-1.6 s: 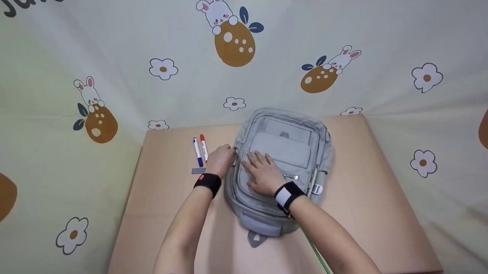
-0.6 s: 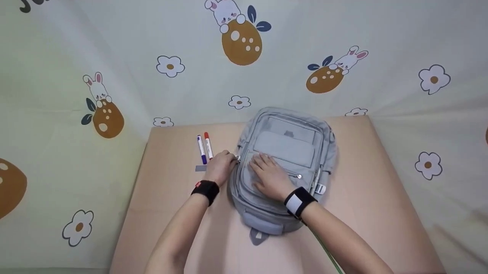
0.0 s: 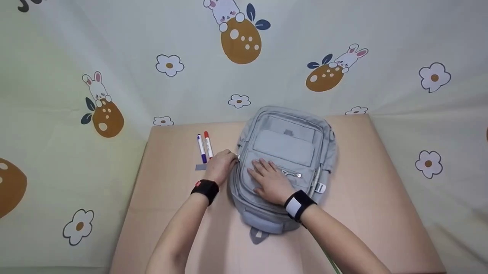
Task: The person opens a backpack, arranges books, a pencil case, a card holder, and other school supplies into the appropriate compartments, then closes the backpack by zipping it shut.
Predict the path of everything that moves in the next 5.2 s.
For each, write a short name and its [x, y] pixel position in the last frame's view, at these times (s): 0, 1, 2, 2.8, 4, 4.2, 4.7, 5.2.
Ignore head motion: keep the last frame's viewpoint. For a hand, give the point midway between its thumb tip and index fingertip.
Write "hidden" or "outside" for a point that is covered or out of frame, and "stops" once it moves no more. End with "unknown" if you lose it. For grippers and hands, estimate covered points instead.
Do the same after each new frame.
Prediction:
left hand: [234, 162] [230, 181] [230, 183] [236, 196] [243, 205] [251, 209] [258, 209] [257, 208]

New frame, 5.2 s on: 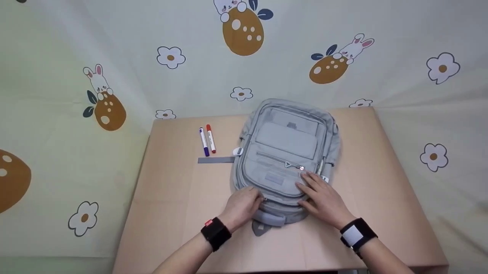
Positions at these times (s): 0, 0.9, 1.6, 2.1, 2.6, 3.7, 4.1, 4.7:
left hand: [259, 201] [281, 208] [274, 203] [270, 199] [269, 200] [289, 201] [289, 200] [299, 199]
right hand: [295, 194] [293, 194] [285, 207] [289, 207] [312, 201] [313, 199] [322, 184] [322, 181]

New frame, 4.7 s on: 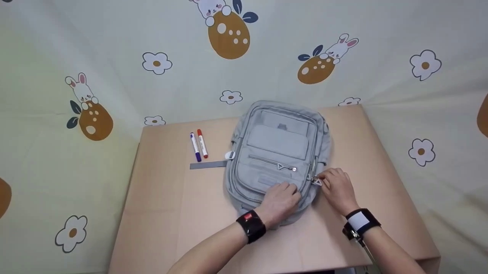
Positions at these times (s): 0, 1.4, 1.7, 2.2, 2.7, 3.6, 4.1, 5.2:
left hand: [293, 200] [302, 191] [301, 192] [299, 191] [290, 191] [286, 194] [278, 196] [266, 193]
right hand: [315, 181] [319, 157] [323, 157] [319, 163] [307, 168] [309, 179] [309, 181] [297, 204]

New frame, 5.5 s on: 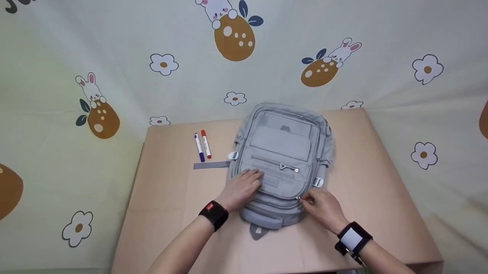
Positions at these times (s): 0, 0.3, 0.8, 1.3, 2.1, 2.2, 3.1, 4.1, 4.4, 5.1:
left hand: [254, 187] [248, 186] [250, 187] [254, 192] [264, 201] [264, 202] [244, 194] [244, 196] [240, 191] [231, 178]
right hand: [299, 204] [299, 206] [280, 208] [272, 207] [279, 199] [279, 198] [279, 199] [264, 193] [266, 194] [260, 196]

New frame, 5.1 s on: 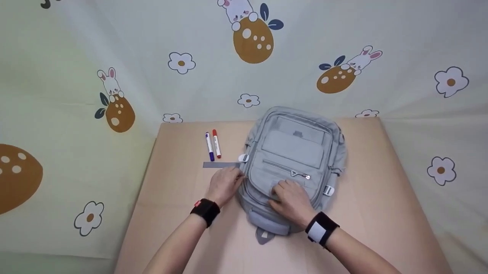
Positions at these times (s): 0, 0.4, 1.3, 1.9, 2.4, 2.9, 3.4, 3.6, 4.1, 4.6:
left hand: [240, 180] [240, 179] [246, 154] [250, 156] [256, 180] [258, 160] [261, 150] [261, 149] [258, 149] [209, 149]
right hand: [268, 200] [260, 192] [262, 191] [261, 192] [263, 189] [295, 183] [303, 174] [306, 170] stops

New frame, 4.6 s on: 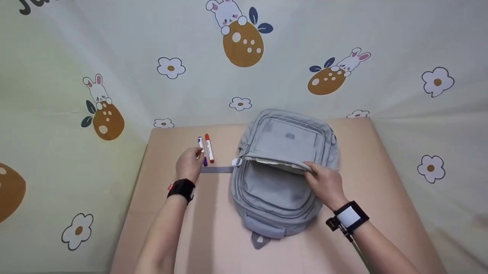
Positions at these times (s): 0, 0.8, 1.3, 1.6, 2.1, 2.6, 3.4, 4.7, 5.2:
blue-capped white marker: [202, 151] [202, 149] [203, 148] [203, 148] [204, 149] [226, 176] [263, 168] stops
left hand: [202, 154] [205, 165] [199, 165] [199, 164] [195, 167] [214, 188] [254, 179] [223, 167] [207, 163]

